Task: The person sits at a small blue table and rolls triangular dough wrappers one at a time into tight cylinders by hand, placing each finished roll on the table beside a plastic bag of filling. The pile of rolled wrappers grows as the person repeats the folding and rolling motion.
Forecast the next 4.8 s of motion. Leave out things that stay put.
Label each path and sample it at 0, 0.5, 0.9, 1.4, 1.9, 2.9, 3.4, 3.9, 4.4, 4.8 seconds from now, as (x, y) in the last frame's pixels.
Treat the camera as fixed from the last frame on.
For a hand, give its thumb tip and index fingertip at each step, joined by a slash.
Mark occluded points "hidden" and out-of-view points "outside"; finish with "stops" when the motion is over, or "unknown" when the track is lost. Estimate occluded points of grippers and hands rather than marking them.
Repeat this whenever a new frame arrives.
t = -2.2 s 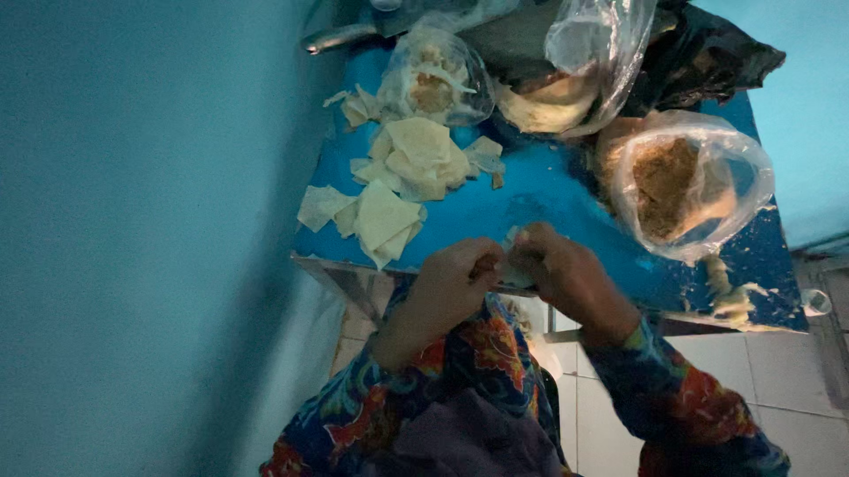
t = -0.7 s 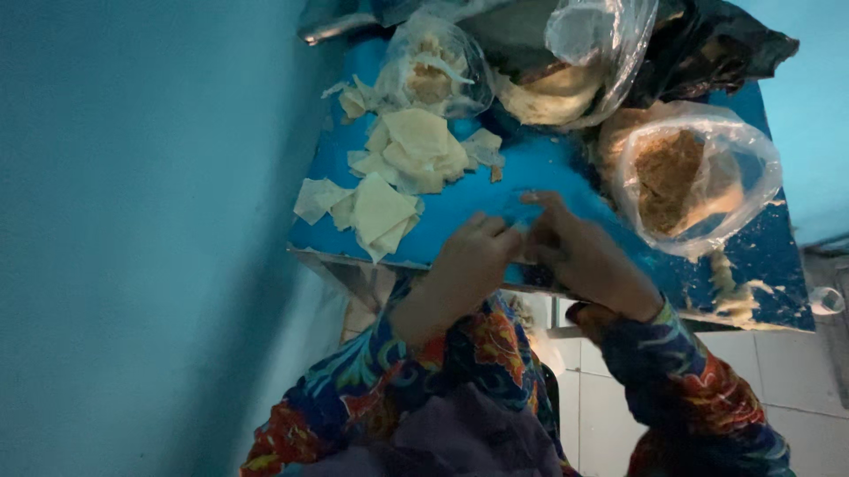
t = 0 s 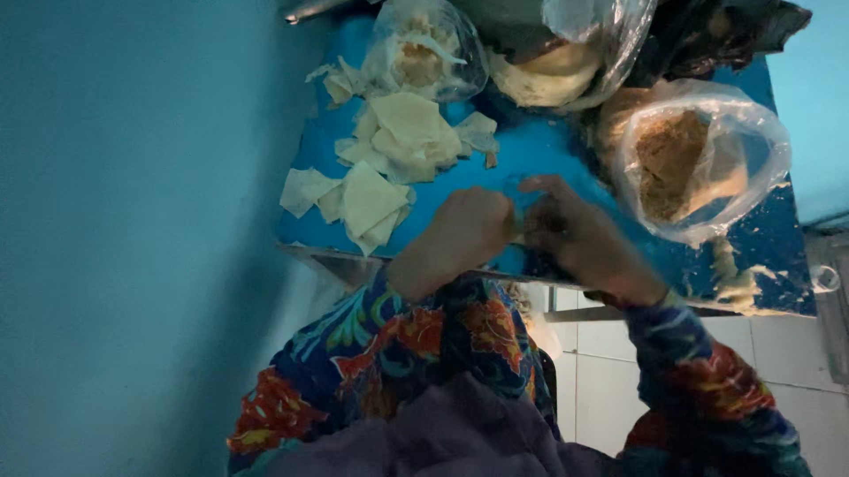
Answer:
pale dough wrapper roll: (519, 228) (519, 227) (526, 216) (507, 201) (536, 306) hidden hidden hidden hidden hidden
small stack of triangular dough wrappers: (371, 200) (371, 200) (371, 200) (386, 198) (384, 208) (468, 224) (523, 223) stops
left hand: (508, 226)/(500, 222) (497, 238)/(505, 223) (500, 248)/(505, 216) (382, 187)/(364, 168) (375, 205)/(363, 168) (455, 206)/(465, 193) (515, 232)/(518, 206) (514, 228)/(515, 203) (520, 240)/(514, 201) (513, 241)/(517, 209)
right hand: (529, 237)/(525, 189) (533, 231)/(539, 197) (547, 260)/(541, 211) (515, 208)/(517, 155) (543, 308)/(541, 294) (491, 210)/(516, 157) (531, 244)/(548, 196) (544, 251)/(557, 211) stops

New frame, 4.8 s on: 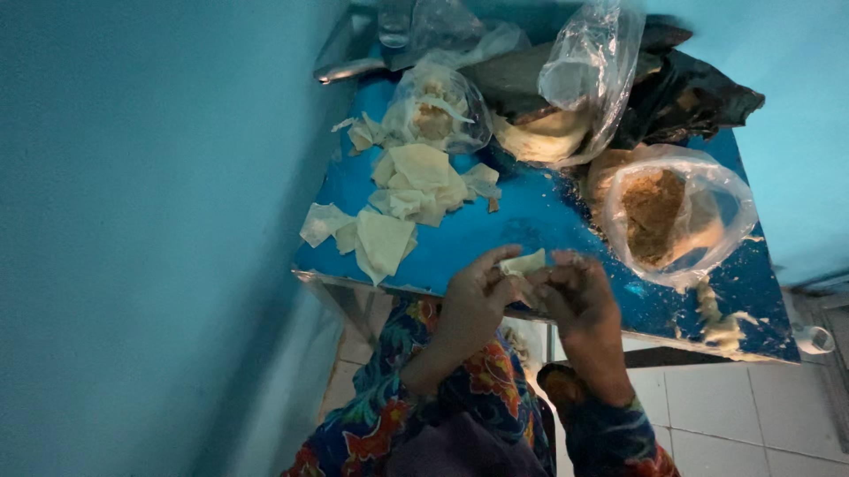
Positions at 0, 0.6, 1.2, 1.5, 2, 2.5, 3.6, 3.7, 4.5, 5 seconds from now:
small stack of triangular dough wrappers: (524, 265) (528, 267) (489, 250) (466, 246) (449, 239) stops
thin triangular dough wrapper: hidden hidden (584, 272) (548, 238) (526, 280) (526, 280) (526, 280) (526, 280) (522, 285) (519, 291)
left hand: (512, 281)/(516, 251) (523, 283)/(522, 251) (473, 240)/(472, 232) (459, 251)/(461, 223) (501, 315)/(503, 293) (498, 338)/(502, 304) (503, 339)/(506, 305) (503, 336)/(508, 304) (498, 334)/(505, 310) (493, 338)/(499, 310)
right hand: (545, 289)/(555, 256) (543, 285)/(558, 259) (598, 270)/(605, 247) (560, 259)/(572, 240) (717, 326)/(703, 293) (686, 342)/(674, 308) (636, 324)/(606, 303) (583, 307)/(552, 286) (551, 307)/(529, 269) (603, 327)/(561, 305)

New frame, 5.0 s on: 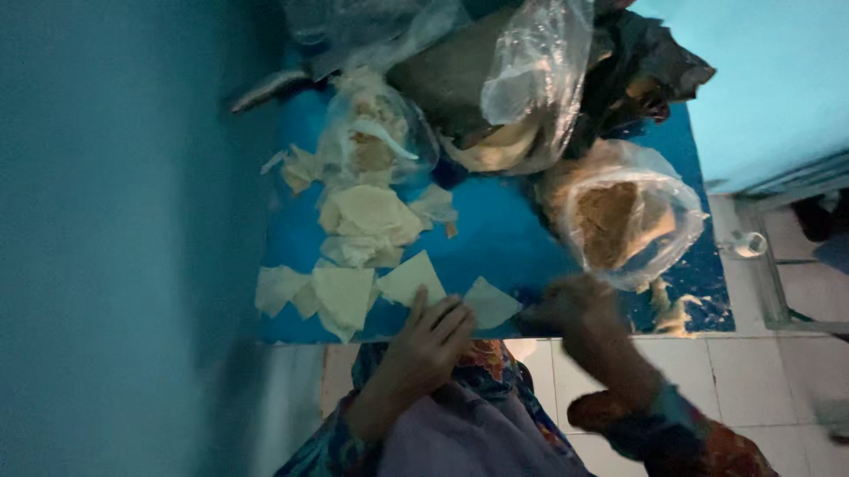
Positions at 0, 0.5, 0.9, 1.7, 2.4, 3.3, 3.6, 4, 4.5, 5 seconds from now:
thin triangular dough wrapper: (490, 303) (490, 303) (490, 303) (486, 314) (486, 307) (487, 300) (488, 293) (487, 294) (484, 283) (476, 313)
left hand: (468, 342)/(471, 315) (467, 338)/(462, 322) (461, 318)/(451, 314) (469, 324)/(463, 317) (474, 340)/(481, 320) (472, 315)/(477, 301) (476, 304)/(478, 293) (474, 309)/(470, 305) (475, 298)/(459, 257) (411, 265)/(402, 257)
right hand: (568, 314)/(528, 302) (581, 238)/(583, 220) (530, 295)/(535, 279) (518, 327)/(523, 293) (501, 348)/(500, 309) (501, 321)/(494, 302) (501, 312)/(492, 278) (508, 316)/(503, 289) (507, 341)/(500, 259) (502, 327)/(495, 308)

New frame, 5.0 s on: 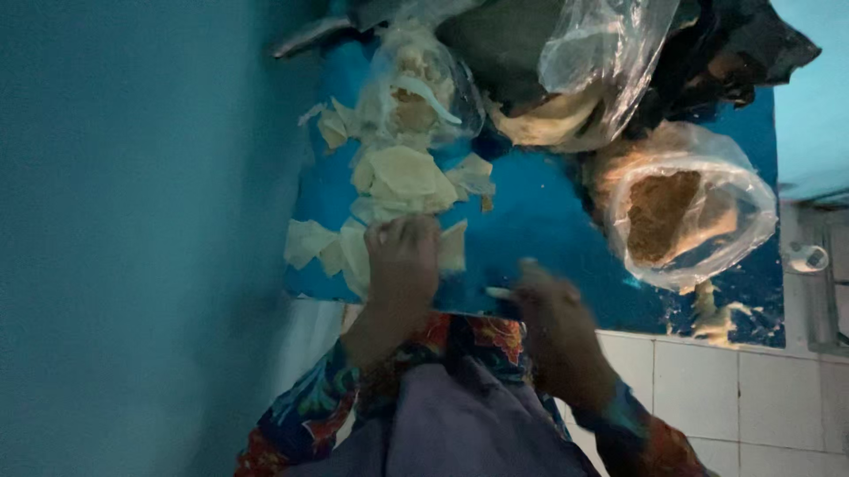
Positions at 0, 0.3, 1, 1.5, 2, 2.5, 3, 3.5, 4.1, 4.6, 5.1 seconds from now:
small stack of triangular dough wrappers: (450, 248) (498, 283) (571, 240) (619, 255) (490, 279) (504, 270) (600, 277) (513, 265) (512, 265) (526, 269) (519, 265)
thin triangular dough wrapper: (501, 293) (520, 273) (519, 289) (612, 298) (612, 306) stops
thin triangular dough wrapper: hidden hidden hidden hidden hidden hidden (452, 267) (440, 253) stops
left hand: (439, 236)/(432, 226) (489, 270)/(492, 258) (494, 305)/(515, 284) (589, 312)/(605, 293) (474, 271)/(482, 265) (494, 284)/(499, 273) (432, 256)/(427, 244) (485, 290)/(497, 270) (495, 287)/(501, 278) (503, 282)/(493, 261) (499, 255)/(499, 251)
right hand: (526, 310)/(521, 290) (508, 290)/(528, 222) (603, 270)/(609, 233) (648, 260)/(671, 230) (508, 294)/(530, 250) (516, 292)/(541, 244) (594, 296)/(610, 261) (535, 272)/(547, 240) (526, 280)/(534, 245) (547, 268)/(554, 236) (597, 259)/(602, 223)

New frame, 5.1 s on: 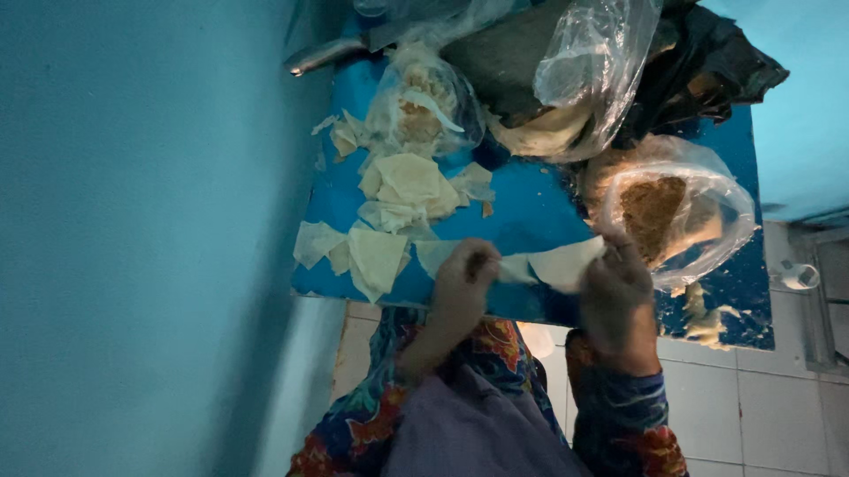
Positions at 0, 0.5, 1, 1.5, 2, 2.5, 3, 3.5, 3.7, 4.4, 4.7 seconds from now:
small stack of triangular dough wrappers: (517, 269) (446, 198) (408, 178) stops
thin triangular dough wrapper: (565, 265) (506, 268) (520, 283) stops
left hand: (498, 260)/(498, 257) (427, 182)/(442, 175) (490, 296)/(488, 285) (488, 316)/(487, 299) (491, 315)/(495, 293) (488, 318)/(501, 298) (495, 318)/(500, 299) (492, 318)/(501, 299) (494, 315)/(501, 298) (492, 321)/(499, 301) (487, 318)/(497, 300)
right hand: (592, 262)/(595, 229) (517, 284)/(512, 257) (739, 347)/(711, 315) (678, 329)/(665, 293) (713, 351)/(688, 301) (665, 339)/(641, 307) (544, 283)/(533, 240) (561, 284)/(548, 250) (545, 296)/(528, 254) (557, 299)/(548, 273) (567, 289)/(557, 268)

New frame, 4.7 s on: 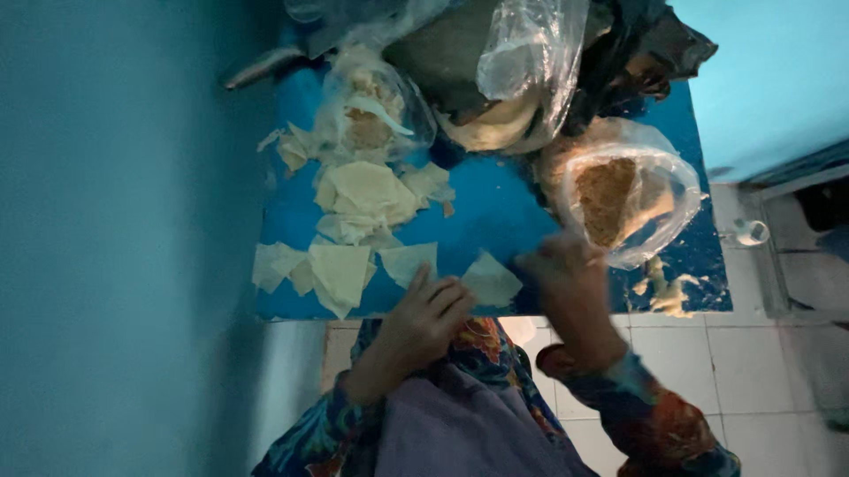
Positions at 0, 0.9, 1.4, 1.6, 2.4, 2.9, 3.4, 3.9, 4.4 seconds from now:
thin triangular dough wrapper: (491, 281) (495, 280) (487, 274) (492, 277) (497, 276) (488, 270) (484, 268) (489, 253) (490, 259)
left hand: (463, 316)/(471, 297) (473, 308)/(472, 292) (473, 320)/(473, 286) (474, 304)/(475, 283) (474, 317)/(488, 289) (477, 303)/(486, 281) (480, 302)/(483, 283) (484, 272)/(485, 268) (472, 286)/(473, 274)
right hand: (537, 277)/(525, 258) (590, 219)/(590, 198) (495, 287)/(489, 274) (531, 293)/(510, 274) (527, 290)/(522, 254) (515, 305)/(505, 272) (510, 294)/(495, 254) (496, 279)/(490, 233) (505, 291)/(497, 253)

